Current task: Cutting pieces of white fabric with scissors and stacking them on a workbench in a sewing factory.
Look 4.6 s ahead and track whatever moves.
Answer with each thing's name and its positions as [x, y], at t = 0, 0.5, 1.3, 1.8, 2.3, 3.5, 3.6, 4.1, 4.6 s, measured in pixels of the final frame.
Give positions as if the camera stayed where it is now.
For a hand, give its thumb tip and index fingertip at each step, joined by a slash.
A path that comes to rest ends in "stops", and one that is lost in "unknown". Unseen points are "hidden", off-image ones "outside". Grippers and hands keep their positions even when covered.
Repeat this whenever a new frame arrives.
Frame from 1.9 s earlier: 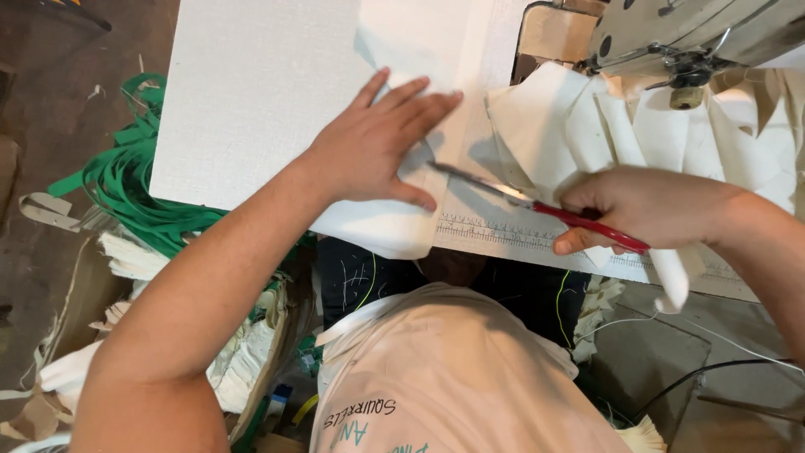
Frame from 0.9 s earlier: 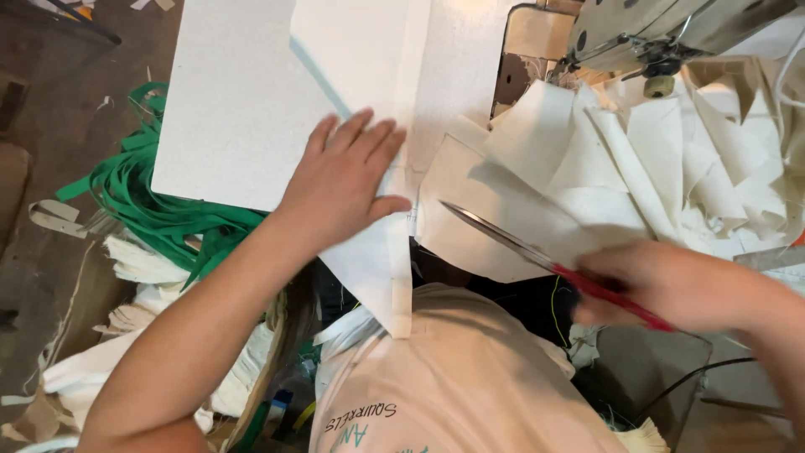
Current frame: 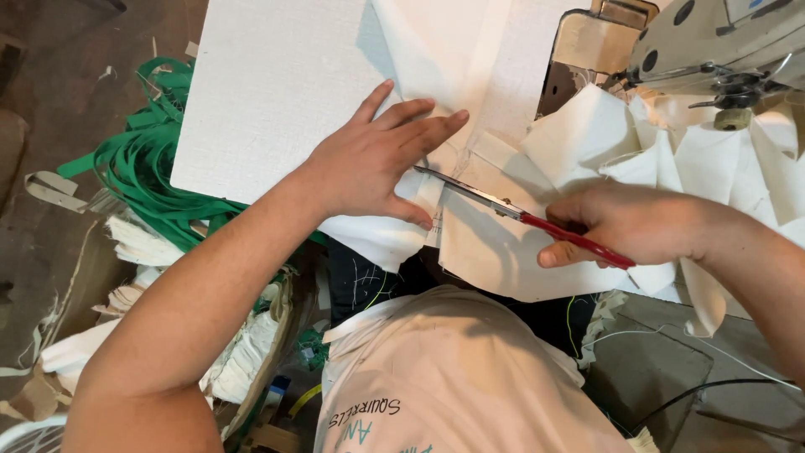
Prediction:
red-handled scissors: [518, 214] [585, 264] [589, 245] [533, 230] [525, 277] [530, 241] [522, 235] [509, 219] [493, 271]
white fabric piece: [392, 208] outside hidden hidden hidden hidden hidden hidden hidden
white fabric piece: [497, 239] [486, 169] [415, 146] [410, 179] [400, 23] hidden hidden hidden hidden
white fabric piece: hidden hidden [529, 162] [529, 162] [429, 216] [391, 185] [389, 193] [384, 199] [386, 33]
white fabric piece: hidden hidden hidden hidden hidden [500, 201] [500, 201] [500, 201] [392, 212]
left hand: [435, 233]/[463, 116] [381, 49]/[401, 32] [450, 227]/[450, 134] [440, 238]/[471, 143] [471, 93]/[445, 7] [424, 222]/[439, 126] [427, 221]/[444, 122] [428, 218]/[449, 119] [451, 115]/[411, 4]
right hand: [536, 261]/[584, 248] [593, 311]/[615, 329] [611, 297]/[666, 298] [552, 277]/[611, 264] [540, 326]/[567, 334] [546, 281]/[578, 296] [538, 274]/[580, 282] [521, 266]/[568, 259] [504, 323]/[533, 323]

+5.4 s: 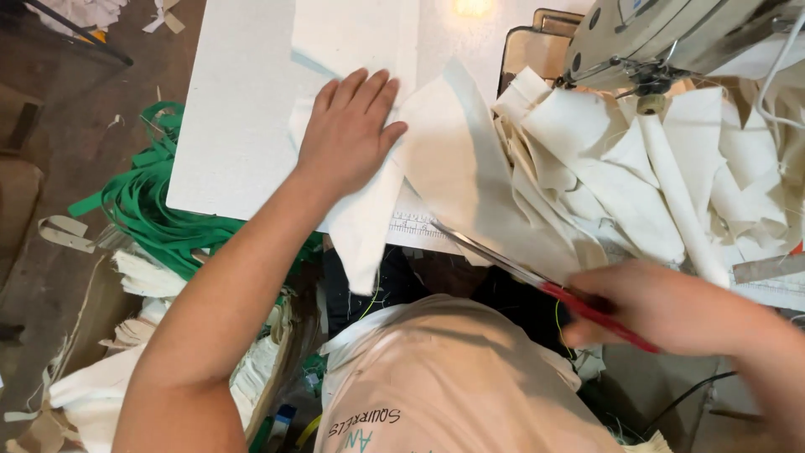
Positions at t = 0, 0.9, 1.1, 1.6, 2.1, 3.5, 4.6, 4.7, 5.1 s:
red-handled scissors: [541, 283] [462, 218] [468, 209] [454, 192] [524, 199] [455, 236] [698, 344] [728, 342] [788, 352]
white fabric piece: [358, 201] [302, 210] [299, 208] [301, 208] hidden [237, 173] [295, 113] [291, 106] [303, 117]
white fabric piece: [455, 157] [455, 157] [455, 157] [455, 157] [462, 123] [303, 114] [304, 49] [305, 27] [322, 34]
left hand: [402, 124]/[394, 80] [378, 191]/[378, 114] [379, 191]/[377, 112] [370, 183]/[348, 136] unknown
right hand: [560, 339]/[604, 324] [484, 258]/[518, 263] [489, 249]/[521, 256] [469, 238]/[504, 241] [533, 232]/[553, 274] [472, 259]/[490, 293] [704, 422]/[682, 398] [730, 418]/[707, 376] [751, 403]/[772, 400]

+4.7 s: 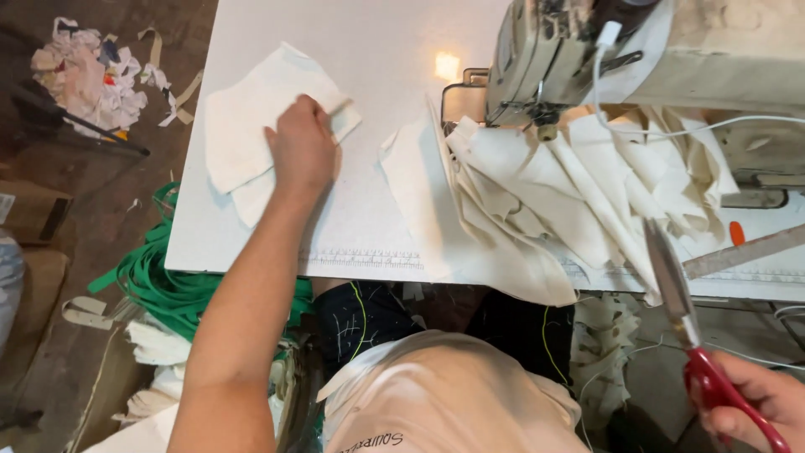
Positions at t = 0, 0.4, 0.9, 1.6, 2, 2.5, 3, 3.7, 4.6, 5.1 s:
red-handled scissors: [691, 340] [768, 347] [633, 275] [686, 351] [625, 345] [589, 243] [587, 227] [597, 230] stops
white fabric piece: [419, 189] [419, 189] [392, 214] [351, 184] [287, 151] [271, 123] stops
white fabric piece: [509, 252] [509, 252] [509, 252] [431, 208] [413, 224] [414, 219] [414, 219] [389, 244] [334, 270] [328, 240]
left hand: [313, 121]/[321, 124] [351, 145]/[344, 129] [401, 209]/[386, 187] [336, 157]/[390, 109] [258, 125]/[277, 133] [299, 152]/[286, 132] [341, 161]/[325, 122] [362, 206]/[379, 197] [306, 213]/[315, 205] [268, 213]/[285, 177]
right hand: [712, 418]/[688, 380] [749, 407]/[770, 401] [625, 321]/[646, 333] [689, 415]/[727, 425] [633, 399]/[682, 402] [564, 263]/[604, 273] [577, 247]/[607, 248] [474, 273]/[473, 271] [361, 231]/[364, 230] [387, 248]/[394, 227]

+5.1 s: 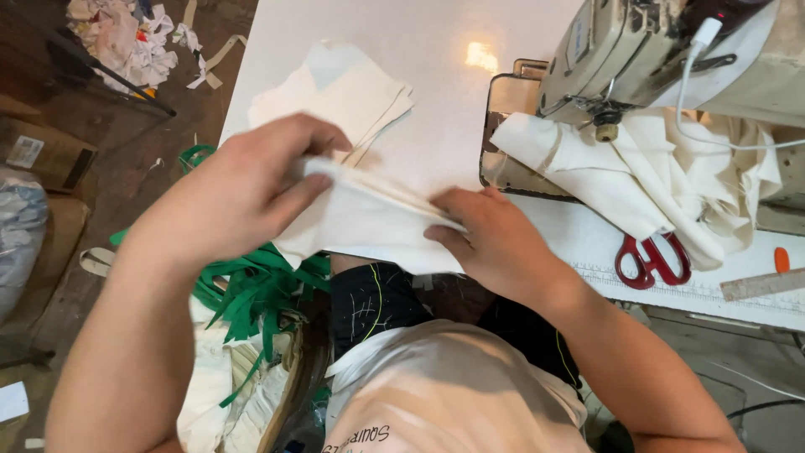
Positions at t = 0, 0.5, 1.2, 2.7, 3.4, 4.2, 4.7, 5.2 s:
white fabric piece: [371, 220] [233, 51] [334, 110] [369, 122] hidden hidden hidden hidden
white fabric piece: [585, 170] [585, 170] [585, 170] [506, 278] [352, 103] [399, 129] [399, 129] hidden
white fabric piece: hidden hidden hidden [636, 200] [625, 200] [609, 256] [294, 156] [371, 129]
white fabric piece: hidden hidden hidden [536, 209] [536, 209] [536, 209] [507, 205] [549, 221]
left hand: [322, 185]/[342, 150] [182, 121]/[214, 105] [404, 100]/[391, 56] [467, 230]/[469, 223] [358, 140]/[320, 140] [570, 349]/[607, 227] [272, 54]/[264, 66] [388, 88]/[373, 73]
right hand: [429, 234]/[437, 214] [353, 12]/[329, 13] [671, 220]/[675, 209] [678, 209]/[699, 201] [561, 274]/[599, 241] [652, 327]/[644, 299] [467, 293]/[493, 248] [602, 246]/[598, 245]

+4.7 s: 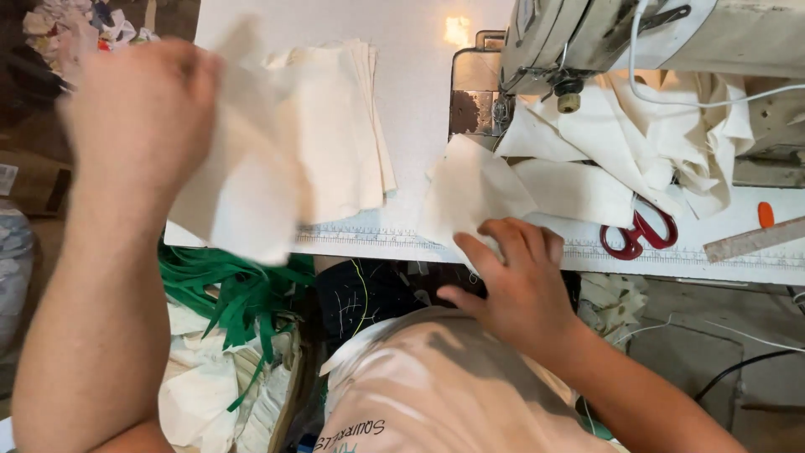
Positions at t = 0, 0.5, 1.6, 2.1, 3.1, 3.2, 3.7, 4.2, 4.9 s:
white fabric piece: [245, 164] [329, 124] hidden hidden hidden hidden hidden hidden hidden
white fabric piece: [472, 191] [520, 202] [319, 141] [275, 113] [328, 127] [328, 127] [328, 127] hidden hidden
white fabric piece: [576, 191] [576, 191] [576, 191] [576, 191] [580, 221] [565, 252] [314, 271] [349, 149] [346, 155]
white fabric piece: hidden hidden hidden hidden hidden hidden hidden [599, 128] [519, 198]
left hand: [200, 59]/[196, 72] [338, 79]/[324, 65] [290, 68]/[293, 69] [317, 24]/[306, 13] [521, 297]/[510, 298] [552, 352]/[524, 351] [292, 235]/[309, 218] [392, 102]/[365, 64] [501, 189]/[476, 124]
right hand: [442, 286]/[465, 237] [578, 222]/[574, 221] [390, 136]/[414, 125] [331, 178]/[348, 177] [592, 267]/[576, 278] [554, 291]/[539, 301] [433, 290]/[420, 285] [576, 166]/[612, 145] [537, 242]/[557, 209]

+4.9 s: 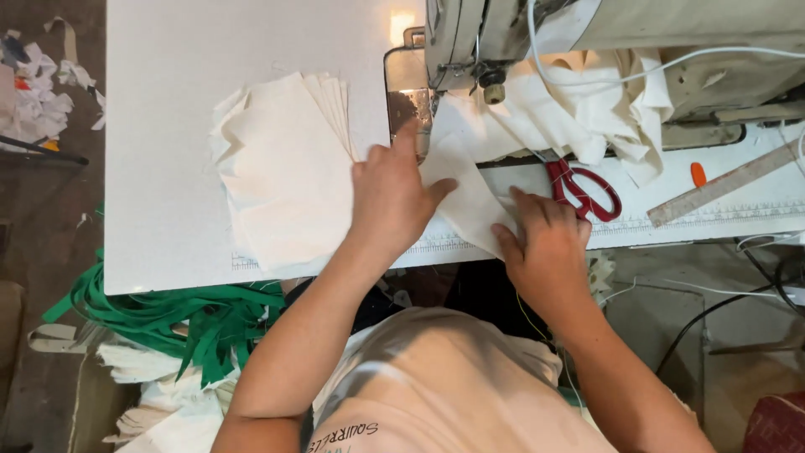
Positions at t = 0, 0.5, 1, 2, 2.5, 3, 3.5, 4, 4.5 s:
white fabric piece: [468, 191] [330, 244] [293, 160] hidden hidden hidden hidden hidden hidden
white fabric piece: hidden [456, 134] [482, 128] [282, 186] [284, 163] [283, 167] [283, 167] [283, 167] hidden
white fabric piece: hidden hidden hidden [511, 139] [509, 124] [526, 274] [399, 312] [273, 293] [299, 154]
white fabric piece: hidden hidden hidden hidden hidden [540, 122] [540, 122] [540, 122] [538, 104]
left hand: [448, 186]/[412, 123] [266, 180]/[267, 188] [348, 139]/[302, 96] [242, 117]/[197, 111] [387, 179]/[336, 98] [464, 262]/[472, 258] [234, 310]/[264, 289] [210, 245]/[228, 238] [360, 141]/[322, 100]
right hand: [493, 232]/[507, 197] [390, 279]/[394, 248] [501, 150]/[501, 144] [361, 227]/[361, 233] [526, 163]/[537, 162] [619, 305]/[642, 197] [507, 264]/[510, 251] [406, 270]/[408, 258] [505, 123]/[531, 90]

